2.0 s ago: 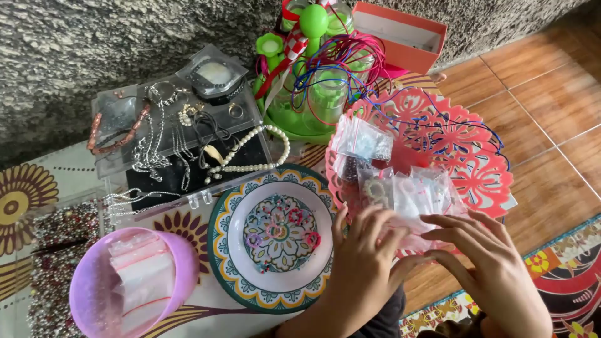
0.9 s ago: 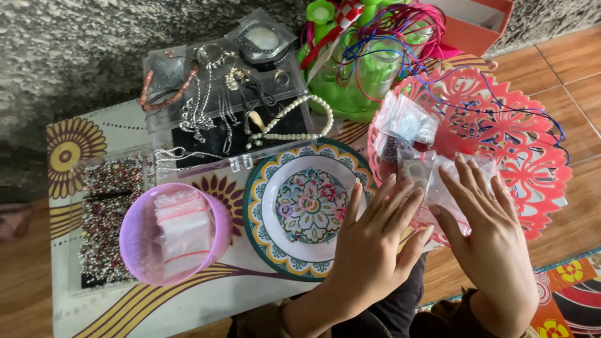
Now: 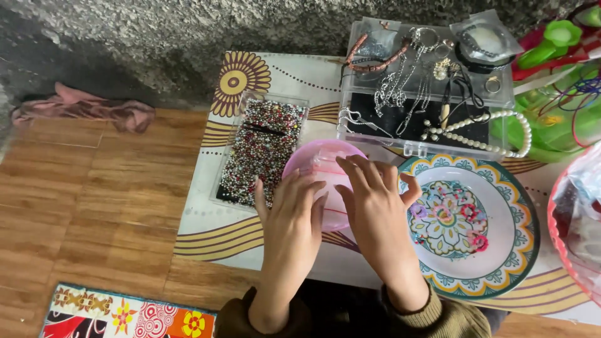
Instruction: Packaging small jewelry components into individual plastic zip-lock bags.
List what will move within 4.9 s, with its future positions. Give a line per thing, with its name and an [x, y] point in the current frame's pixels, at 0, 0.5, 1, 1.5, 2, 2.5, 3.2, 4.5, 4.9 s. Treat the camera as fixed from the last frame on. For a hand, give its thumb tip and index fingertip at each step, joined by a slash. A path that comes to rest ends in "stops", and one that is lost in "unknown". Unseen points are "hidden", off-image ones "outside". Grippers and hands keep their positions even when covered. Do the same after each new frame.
clear zip-lock bag with red seal: [332, 194] [332, 194] [335, 194] [388, 172] [451, 210] [467, 224] [465, 197] [448, 237] [451, 238]
left hand: [323, 202]/[322, 187] [315, 204]/[313, 169] [332, 197]/[324, 188] [340, 199]/[333, 180] [469, 232]/[458, 183] [497, 236]/[482, 196] [474, 237]/[473, 234] [480, 262]/[482, 204] [482, 256]/[475, 205]
right hand: [340, 190]/[340, 158] [336, 177]/[337, 171] [343, 173]/[340, 173] [417, 164]/[428, 166] [478, 209]/[485, 211] [515, 230]/[512, 217] [494, 225]/[503, 226] [464, 257]/[467, 249] [471, 250]/[476, 243]

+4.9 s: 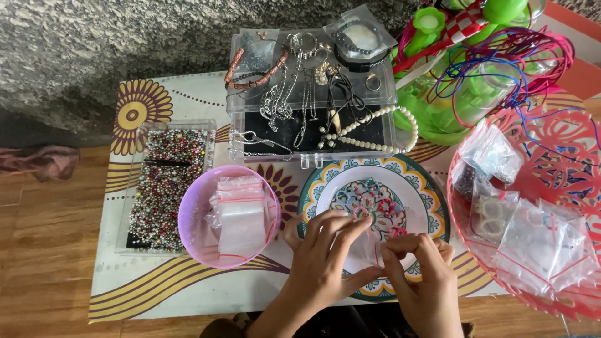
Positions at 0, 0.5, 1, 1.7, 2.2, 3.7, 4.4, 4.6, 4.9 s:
clear zip-lock bag with red seal: [366, 248] [363, 257] [353, 259] [336, 261] [299, 265] [292, 294] [295, 294] [309, 298] [339, 284]
small pink rings: [397, 232] [397, 232] [397, 232] [397, 232] [397, 232] [374, 248] [384, 241] [389, 239] [391, 236]
left hand: [387, 267]/[368, 218] [386, 256]/[374, 221] [372, 257]/[361, 228] [360, 287]/[335, 232] [315, 298]/[302, 252] [308, 320]/[296, 278] [312, 325]/[300, 273] [326, 328]/[315, 275] [361, 311]/[343, 258]
right hand: [384, 258]/[385, 251] [372, 257]/[374, 248] [366, 263]/[363, 246] [407, 222]/[413, 201] [395, 274]/[390, 271] [381, 254]/[379, 238] [388, 249]/[380, 238] [395, 246]/[386, 235] [398, 240]/[386, 229]

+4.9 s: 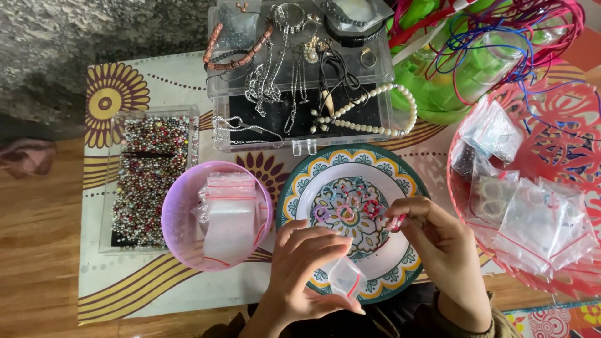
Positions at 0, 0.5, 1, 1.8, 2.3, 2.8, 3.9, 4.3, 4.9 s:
clear zip-lock bag with red seal: [344, 277] [358, 269] [363, 276] [360, 278] [351, 260] [345, 266] [365, 240] [359, 254] [367, 265]
small pink rings: [395, 223] [414, 248] [393, 271] [376, 286] [394, 256] [360, 275] [359, 256] [351, 267] [352, 276]
left hand: [369, 303]/[347, 250] [388, 308]/[377, 238] [356, 304]/[381, 257] [350, 295]/[378, 261] [341, 278]/[368, 246] [367, 288]/[372, 246] [341, 250]/[354, 234] [353, 265]/[361, 258] [372, 285]/[382, 256]
right hand: [402, 227]/[390, 216] [420, 244]/[417, 243] [406, 262]/[401, 263] [386, 272]/[376, 269] [399, 252]/[411, 245] [370, 271]/[368, 257] [387, 263]/[391, 241] [373, 257]/[370, 247] [368, 277]/[351, 248]

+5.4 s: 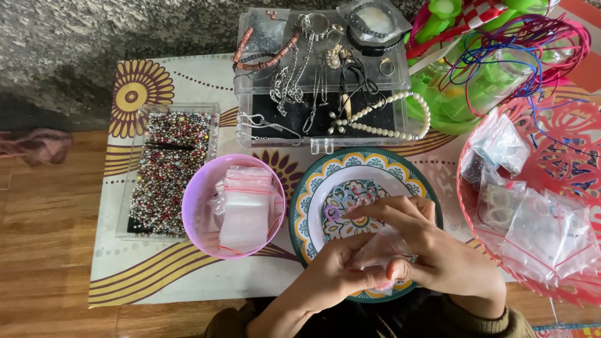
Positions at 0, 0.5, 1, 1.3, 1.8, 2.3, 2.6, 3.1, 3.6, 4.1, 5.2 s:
clear zip-lock bag with red seal: [381, 257] [382, 237] [370, 238] [372, 238] [371, 232] [368, 232] [370, 235] [370, 238] [367, 244] [368, 237] [373, 240]
small pink rings: [379, 279] [364, 255] hidden hidden hidden hidden hidden hidden hidden hidden hidden
left hand: [386, 276]/[392, 257] [363, 257]/[371, 255] [372, 243]/[371, 231] [367, 238]/[362, 233] [363, 232]/[355, 227] [358, 231]/[353, 229] [363, 233]/[355, 228] [370, 237]/[361, 234] [364, 237]/[360, 237] [365, 239]/[357, 234] [363, 245]/[358, 242]
right hand: [382, 271]/[354, 232] [411, 237]/[410, 218] [394, 241]/[406, 227] [392, 245]/[403, 232] [387, 235]/[390, 230] [382, 238]/[387, 234] [378, 242]/[383, 236] [373, 246]/[378, 239] [370, 248]/[376, 242] [376, 246]/[382, 240] [384, 247]/[389, 249]

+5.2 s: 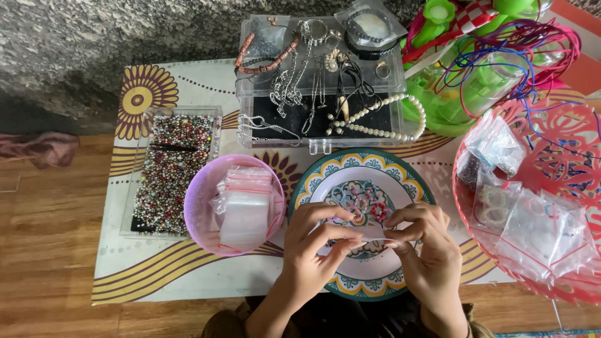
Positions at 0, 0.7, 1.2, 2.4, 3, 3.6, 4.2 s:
clear zip-lock bag with red seal: [370, 235] [387, 230] [381, 249] [521, 259] [550, 237] [523, 226] [523, 226]
small pink rings: hidden [368, 254] hidden [511, 222] [552, 206] [537, 206] [537, 206]
left hand: [360, 239]/[355, 236] [367, 257]/[365, 224] [361, 253]/[367, 228] [527, 290]/[544, 272] [533, 270]/[553, 233] [570, 287]/[559, 239] [337, 249]/[335, 217]
right hand: [381, 243]/[386, 244] [434, 234]/[435, 219] [397, 261]/[401, 252] [540, 266]/[542, 263] outside/[576, 231] [600, 277]/[586, 221] [388, 239]/[377, 208]

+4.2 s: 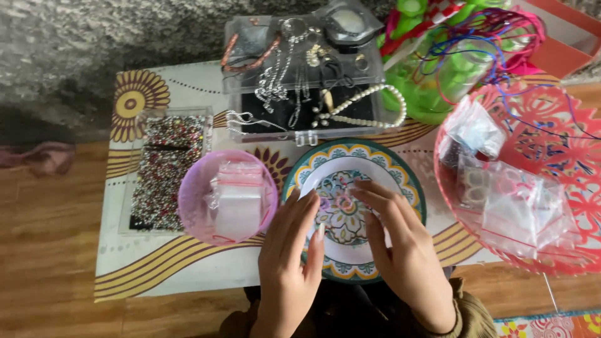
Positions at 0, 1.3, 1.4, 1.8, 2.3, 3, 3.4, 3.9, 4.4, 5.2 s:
clear zip-lock bag with red seal: [238, 211] [248, 205] [245, 205] [274, 206] [364, 211] [345, 213] [358, 227] [354, 225] [325, 228] [311, 222]
left hand: [321, 232]/[316, 201] [212, 209]/[209, 187] [215, 208]/[205, 181] [291, 217]/[244, 174] [377, 230]/[366, 190] [350, 224]/[354, 223] [369, 239]/[357, 200] [366, 233]/[349, 193] [340, 228]/[325, 212] [331, 236]/[288, 189]
right hand: [367, 220]/[355, 191] [245, 186]/[242, 179] [239, 185]/[238, 177] [279, 203]/[278, 195] [390, 219]/[392, 212] [376, 222]/[382, 217] [373, 237]/[377, 233] [371, 235]/[373, 220] [388, 208]/[387, 191] [372, 202]/[367, 175]

